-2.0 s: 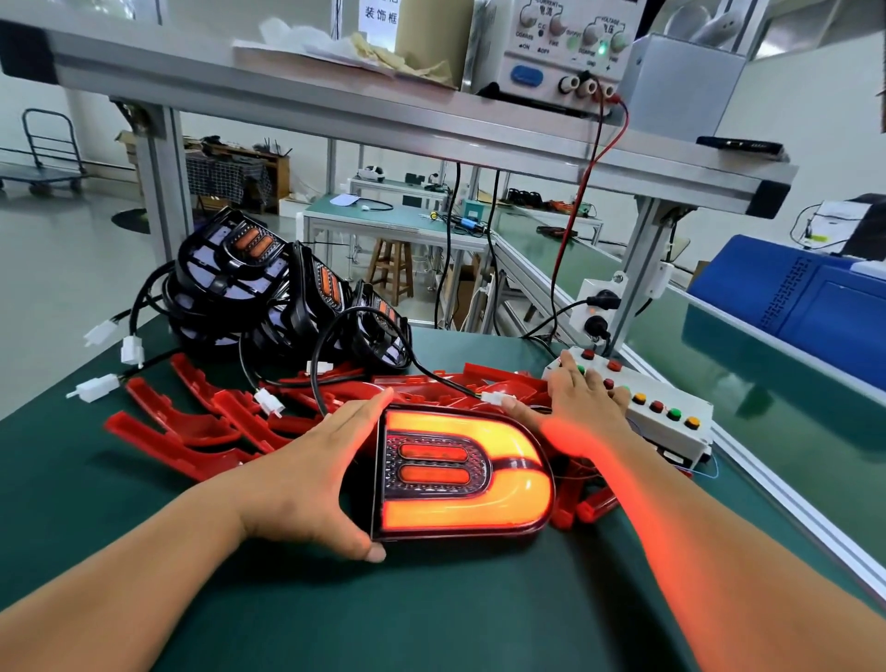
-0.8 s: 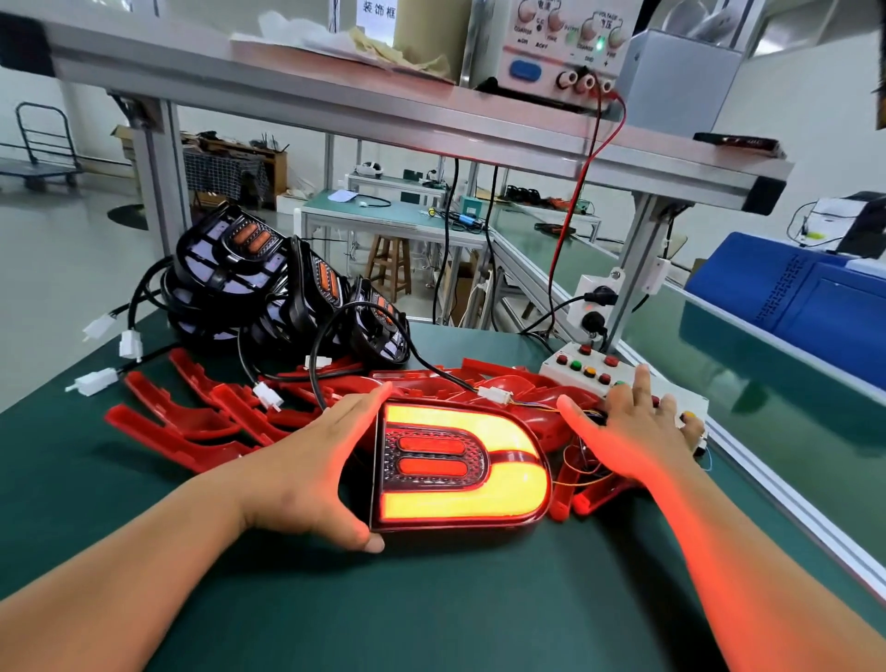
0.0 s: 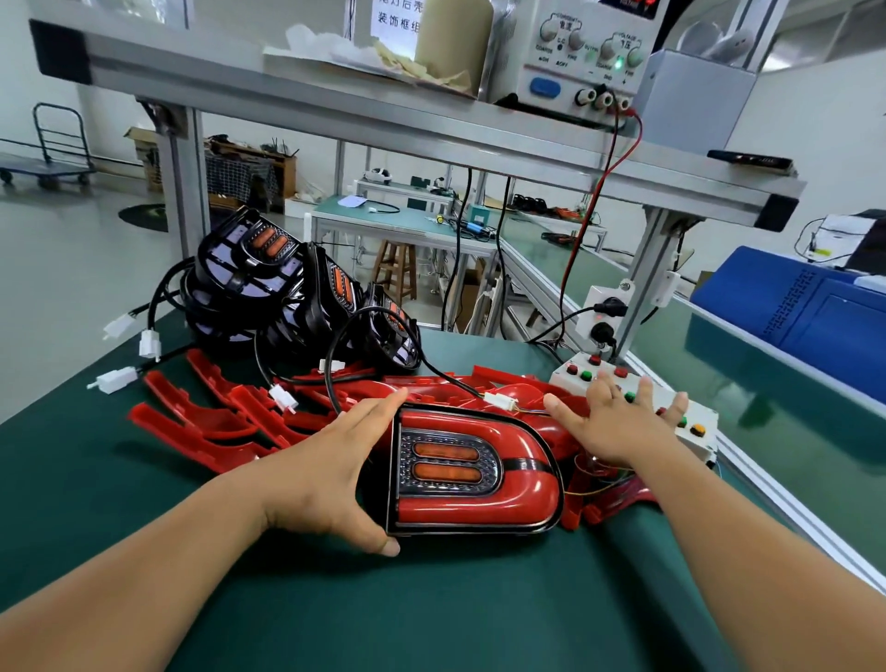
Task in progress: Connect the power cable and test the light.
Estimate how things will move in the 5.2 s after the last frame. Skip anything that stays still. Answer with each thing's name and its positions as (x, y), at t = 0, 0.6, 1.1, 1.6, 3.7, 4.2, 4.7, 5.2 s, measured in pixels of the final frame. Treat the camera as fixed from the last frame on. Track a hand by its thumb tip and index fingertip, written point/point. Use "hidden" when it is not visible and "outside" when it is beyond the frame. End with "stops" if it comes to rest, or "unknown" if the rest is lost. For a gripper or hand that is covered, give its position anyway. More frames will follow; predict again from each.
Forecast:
left hand: (399, 552)/(409, 379) (397, 552)/(407, 379) (401, 552)/(412, 380) (396, 551)/(409, 379) (398, 551)/(408, 379) (397, 551)/(408, 382) (392, 552)/(397, 369) (472, 363)/(484, 329)
right hand: (544, 395)/(590, 375) (546, 399)/(590, 377) (545, 390)/(585, 389) (539, 389)/(576, 371) (510, 349)/(527, 349) unknown

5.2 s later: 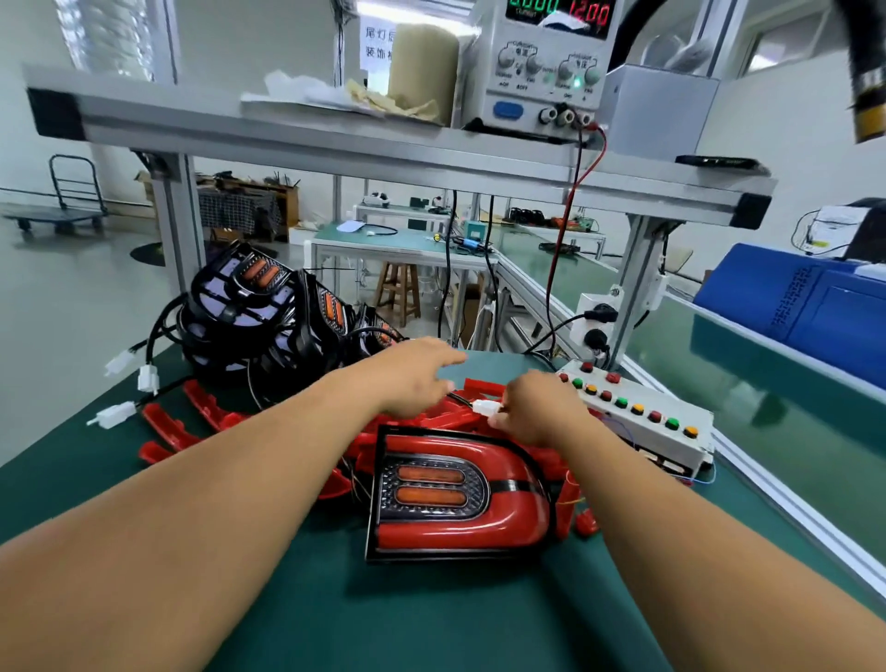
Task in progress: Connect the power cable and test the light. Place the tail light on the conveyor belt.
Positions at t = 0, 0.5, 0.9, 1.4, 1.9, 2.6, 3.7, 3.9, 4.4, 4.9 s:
red tail light with black cable: (458, 495) (458, 495) (458, 495) (458, 495) (453, 456) (409, 416) (406, 399) (418, 392) (420, 399) (481, 388)
white test connector with colored wires: (496, 409) (512, 395) hidden hidden hidden (510, 423) stops
left hand: (456, 378)/(468, 344) (504, 395)/(486, 393) (483, 371)/(491, 361) (453, 194)/(465, 186) (266, 372)/(258, 370) (341, 441)/(351, 431) (358, 412)/(315, 375) (352, 394)/(339, 363) (359, 383)/(376, 354) (412, 386)/(419, 359)
right hand: (488, 414)/(516, 417) (492, 394)/(497, 377) (500, 401)/(518, 362) (455, 450)/(457, 438) (476, 433)/(475, 411) (426, 403)/(410, 417) (427, 392)/(404, 387) (439, 387)/(409, 381) (448, 378)/(462, 356) (524, 368)/(514, 350)

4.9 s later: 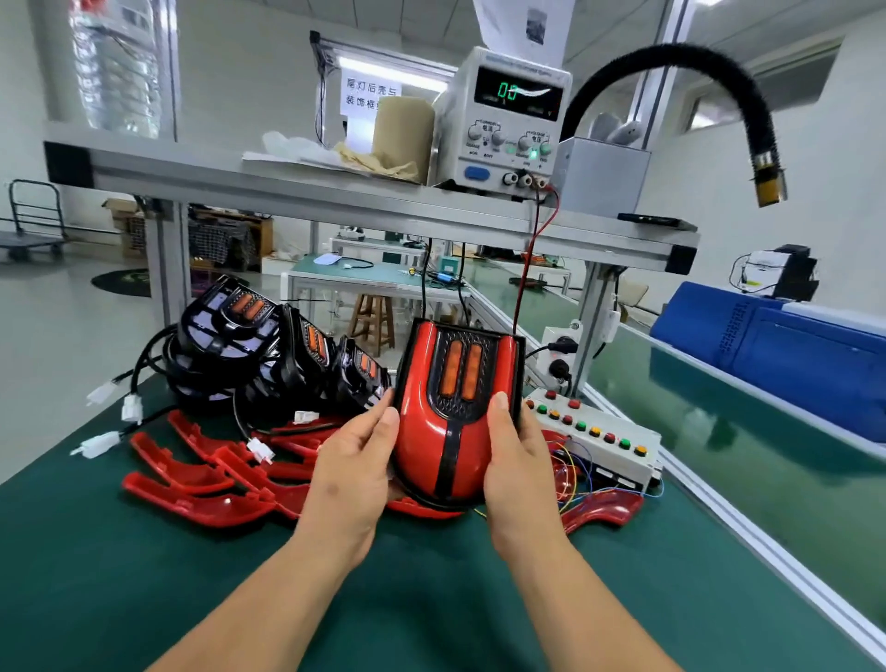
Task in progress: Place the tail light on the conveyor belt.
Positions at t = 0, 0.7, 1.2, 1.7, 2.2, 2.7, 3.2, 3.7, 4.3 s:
red tail light with black cable: (455, 413) (688, 468) outside (767, 422) (726, 390) (726, 381) (792, 386) outside outside
left hand: (394, 410)/(400, 387) (620, 453)/(658, 434) (852, 510)/(845, 477) (741, 398)/(743, 410) (730, 401)/(687, 364) (702, 370)/(703, 382) (758, 392)/(770, 360) outside outside
right hand: (492, 394)/(484, 378) (769, 476)/(708, 473) outside (809, 429)/(796, 420) (765, 406)/(743, 397) (768, 380)/(756, 373) (849, 402)/(862, 384) outside outside

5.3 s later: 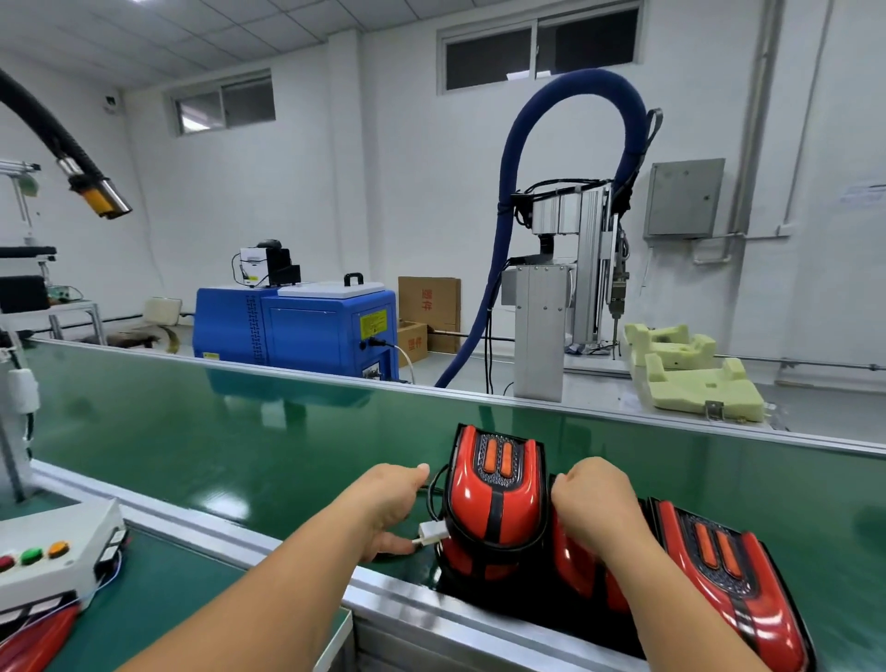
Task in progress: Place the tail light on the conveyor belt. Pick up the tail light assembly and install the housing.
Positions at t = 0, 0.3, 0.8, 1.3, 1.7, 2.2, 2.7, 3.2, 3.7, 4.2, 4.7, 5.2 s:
left hand: (425, 464)/(415, 474) (407, 467)/(402, 467) (286, 457)/(301, 467) outside outside outside unknown
right hand: (566, 486)/(579, 500) (562, 490)/(569, 501) (487, 427)/(488, 457) (37, 550)/(31, 576) outside outside outside outside outside outside outside outside

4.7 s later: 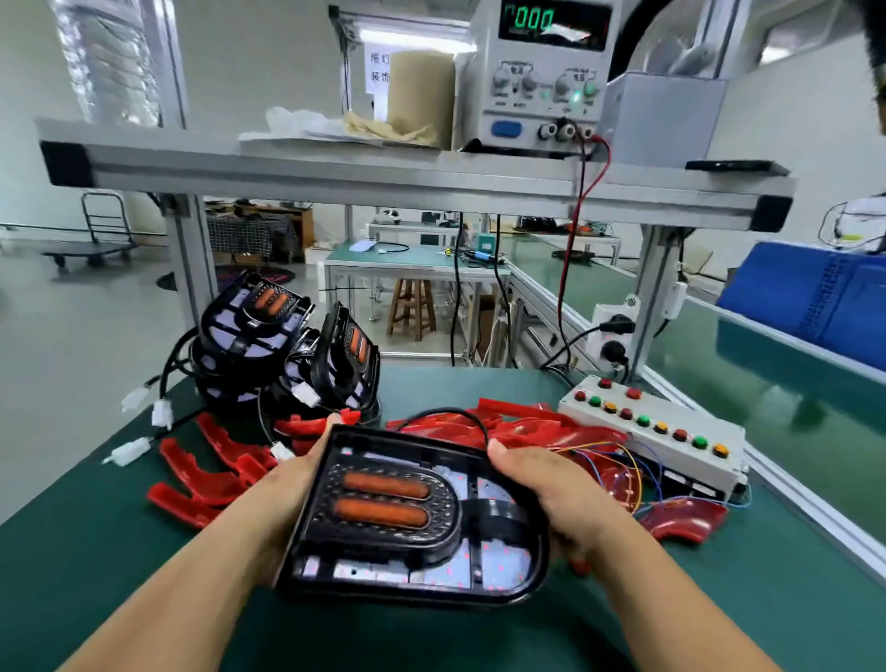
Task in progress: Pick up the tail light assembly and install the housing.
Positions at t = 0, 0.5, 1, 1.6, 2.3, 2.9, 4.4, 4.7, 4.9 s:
black tail light assembly with exposed LED board: (419, 515) (346, 515) (341, 470) (366, 472) (379, 491) (391, 505) stops
curved red plastic housing piece: (434, 496) (434, 496) (447, 505) (390, 500) (420, 442) (394, 448) stops
left hand: (340, 416)/(389, 459) (314, 436)/(338, 440) (281, 414)/(322, 430) (310, 410)/(341, 419) (330, 416)/(350, 419) (338, 404)/(375, 431) (362, 425)/(370, 429) stops
right hand: (484, 443)/(463, 478) (483, 448)/(486, 485) (490, 500)/(498, 503) (440, 463)/(440, 474) (474, 439)/(474, 433) (442, 443)/(452, 437) (449, 450)/(449, 443) (449, 455)/(439, 451) (446, 458)/(438, 450)

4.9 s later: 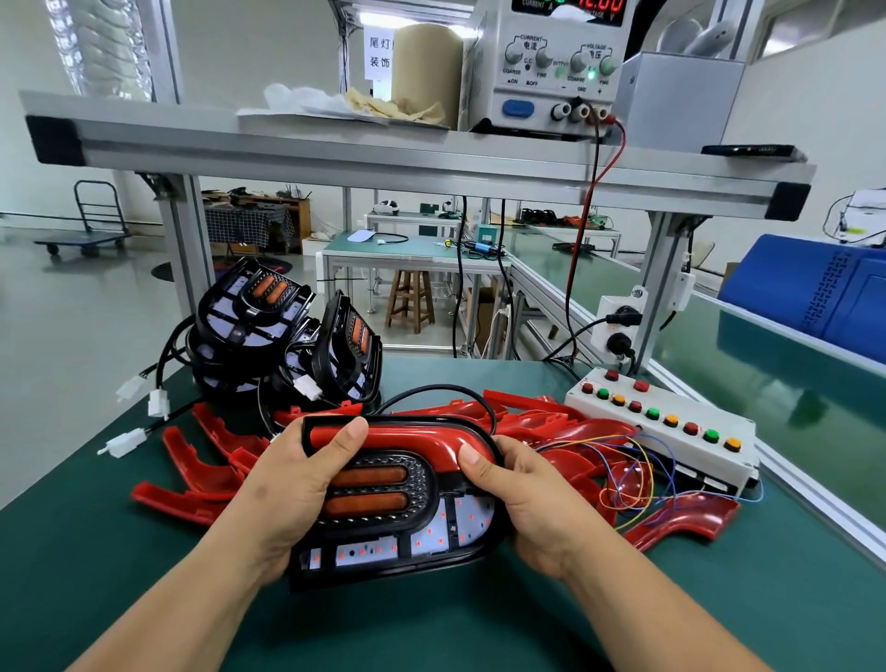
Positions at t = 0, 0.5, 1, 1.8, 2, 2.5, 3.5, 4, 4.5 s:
black tail light assembly with exposed LED board: (397, 499) (401, 498) (403, 500) (436, 451) (436, 451) (445, 430) (396, 408) (390, 406) (385, 403)
curved red plastic housing piece: (406, 439) (410, 441) (411, 444) (450, 409) (448, 409) (464, 390) (396, 362) (388, 361) (382, 356)
curved red plastic housing piece: (183, 506) (183, 506) (183, 506) (247, 524) (258, 527) (281, 533) (183, 527) stops
curved red plastic housing piece: hidden hidden hidden hidden hidden hidden (494, 467) (525, 501) (485, 416)
left hand: (365, 420)/(370, 418) (369, 422)/(368, 415) (354, 415)/(375, 417) (234, 520)/(247, 500) (264, 553)/(273, 520) (320, 517)/(325, 493) (345, 412)/(373, 406) (344, 406)/(368, 404) (342, 405)/(356, 395)
right hand: (455, 450)/(445, 442) (456, 459)/(446, 441) (454, 450)/(443, 439) (489, 426)/(475, 428) (488, 428)/(474, 428) (501, 413)/(474, 420) (515, 462)/(506, 446) (515, 453)/(524, 443) (506, 418)/(541, 344)

